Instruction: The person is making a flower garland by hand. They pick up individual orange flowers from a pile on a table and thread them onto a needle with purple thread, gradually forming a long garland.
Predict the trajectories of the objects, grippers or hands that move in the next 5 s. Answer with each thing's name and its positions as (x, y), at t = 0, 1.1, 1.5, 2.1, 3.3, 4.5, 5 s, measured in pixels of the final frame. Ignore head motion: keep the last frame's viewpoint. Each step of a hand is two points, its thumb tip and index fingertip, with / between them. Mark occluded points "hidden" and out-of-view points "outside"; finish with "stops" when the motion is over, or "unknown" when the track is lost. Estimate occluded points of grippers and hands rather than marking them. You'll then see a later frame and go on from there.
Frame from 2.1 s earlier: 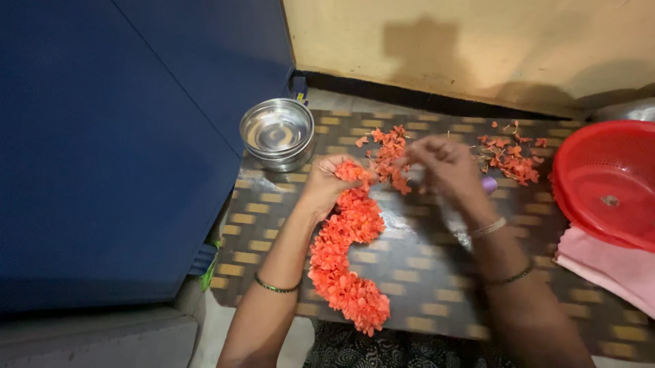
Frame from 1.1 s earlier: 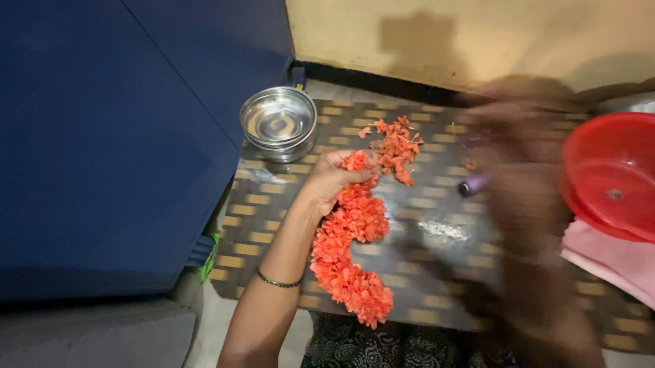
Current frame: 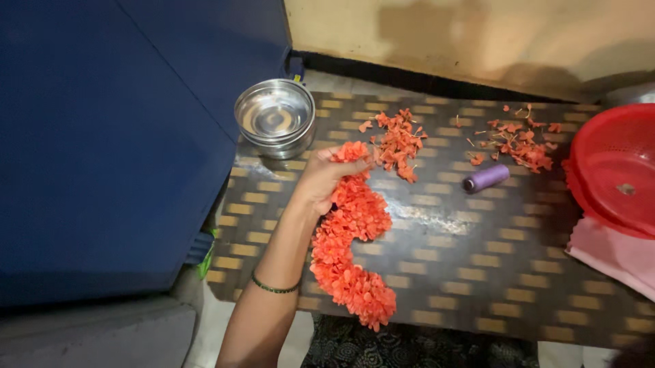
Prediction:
left hand: (365, 163)/(369, 154) (376, 172)/(380, 168) (378, 171)/(382, 166) (382, 171)/(386, 168) (378, 160)/(382, 153) (373, 156)/(376, 150) (374, 155)/(377, 148)
right hand: (458, 175)/(457, 130) (468, 145)/(456, 126) (455, 148)/(446, 133) (459, 139)/(449, 132) (393, 150)/(391, 150) (398, 150)/(399, 142) (385, 154)/(386, 147)

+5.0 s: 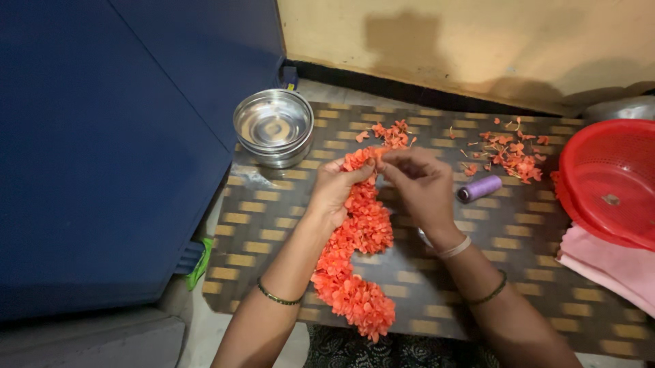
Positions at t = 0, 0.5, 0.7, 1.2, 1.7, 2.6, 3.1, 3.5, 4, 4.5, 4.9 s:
left hand: (372, 167)/(374, 160) (373, 176)/(372, 168) (373, 172)/(373, 168) (365, 165)/(367, 161) (366, 165)/(364, 159) (366, 168)/(367, 156) (364, 165)/(365, 155) (361, 160)/(360, 154) (360, 163)/(359, 155) (361, 165)/(361, 159) (353, 168)/(356, 157)
right hand: (384, 166)/(385, 159) (444, 160)/(430, 147) (428, 162)/(424, 157) (413, 149)/(419, 144) (376, 169)/(371, 161) (410, 131)/(419, 126) (422, 139)/(429, 137) (378, 166)/(376, 160) (378, 164)/(374, 156) (372, 182)/(366, 165) (384, 124)/(383, 119)

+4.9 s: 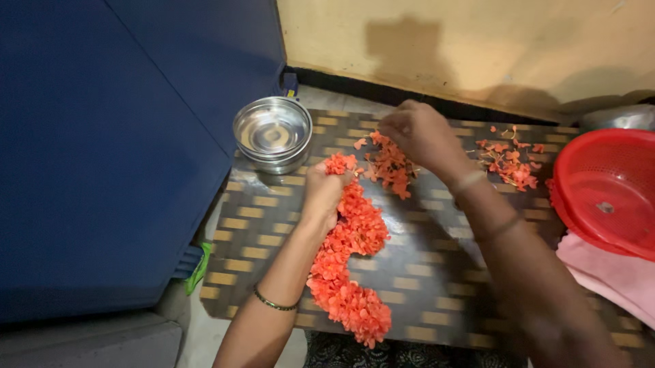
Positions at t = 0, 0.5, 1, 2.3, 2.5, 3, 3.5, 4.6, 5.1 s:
left hand: (351, 175)/(354, 163) (350, 170)/(352, 166) (356, 170)/(355, 160) (353, 170)/(353, 165) (354, 169)/(353, 162) (356, 170)/(357, 158) (365, 175)/(363, 167) (358, 181)/(359, 165) (360, 175)/(360, 162)
right hand: (381, 132)/(381, 126) (384, 130)/(387, 135) (352, 162)/(349, 162) (387, 144)/(386, 134) (387, 145)/(389, 135) (361, 173)/(360, 143) (366, 173)/(372, 165) (409, 144)/(411, 141) (370, 171)/(366, 164)

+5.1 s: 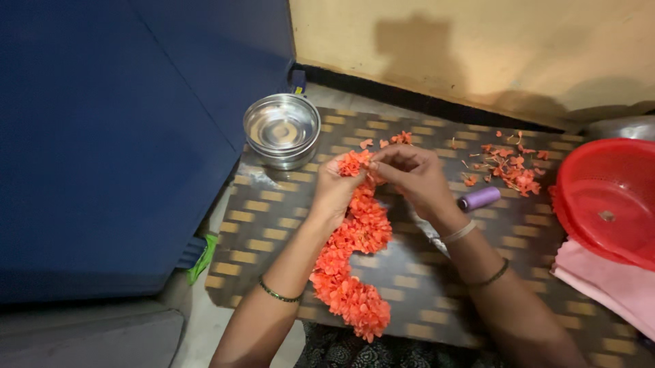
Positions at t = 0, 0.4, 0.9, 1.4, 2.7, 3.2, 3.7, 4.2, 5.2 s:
left hand: (368, 171)/(368, 159) (372, 172)/(372, 164) (358, 187)/(365, 173) (358, 168)/(359, 161) (353, 180)/(357, 168) (354, 183)/(360, 173) (346, 219)/(364, 202) (357, 207)/(370, 193) (362, 176)/(363, 163)
right hand: (378, 167)/(375, 160) (379, 170)/(382, 163) (388, 156)/(391, 148) (374, 154)/(371, 147) (412, 113)/(409, 109) (445, 123)/(445, 121) (411, 163)/(406, 151) (409, 163)/(414, 159) (415, 152)/(417, 149)

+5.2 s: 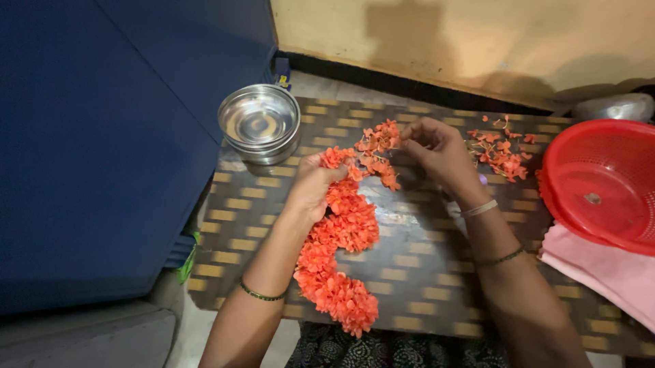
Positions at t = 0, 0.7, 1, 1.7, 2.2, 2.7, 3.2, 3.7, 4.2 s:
right hand: (401, 143)/(403, 140) (375, 153)/(373, 146) (359, 158)/(352, 151) (365, 163)/(362, 146) (377, 151)/(371, 151) (351, 173)/(346, 165) (366, 168)/(362, 163) (370, 169)/(366, 171) (390, 159)/(371, 178)

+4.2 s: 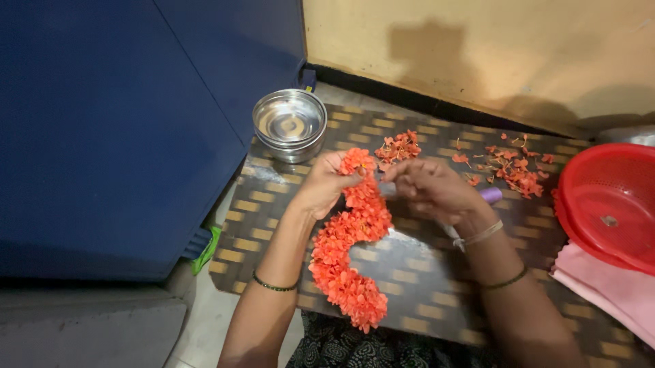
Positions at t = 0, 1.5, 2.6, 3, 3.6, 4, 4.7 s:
left hand: (365, 174)/(371, 162) (362, 191)/(378, 180) (372, 191)/(373, 181) (373, 178)/(379, 166) (375, 168)/(376, 163) (375, 181)/(380, 168) (379, 184)/(383, 173)
right hand: (411, 163)/(392, 180) (441, 143)/(386, 172) (498, 166)/(501, 170) (452, 167)/(452, 158) (384, 173)/(383, 166) (444, 189)/(444, 186) (429, 180)/(436, 169)

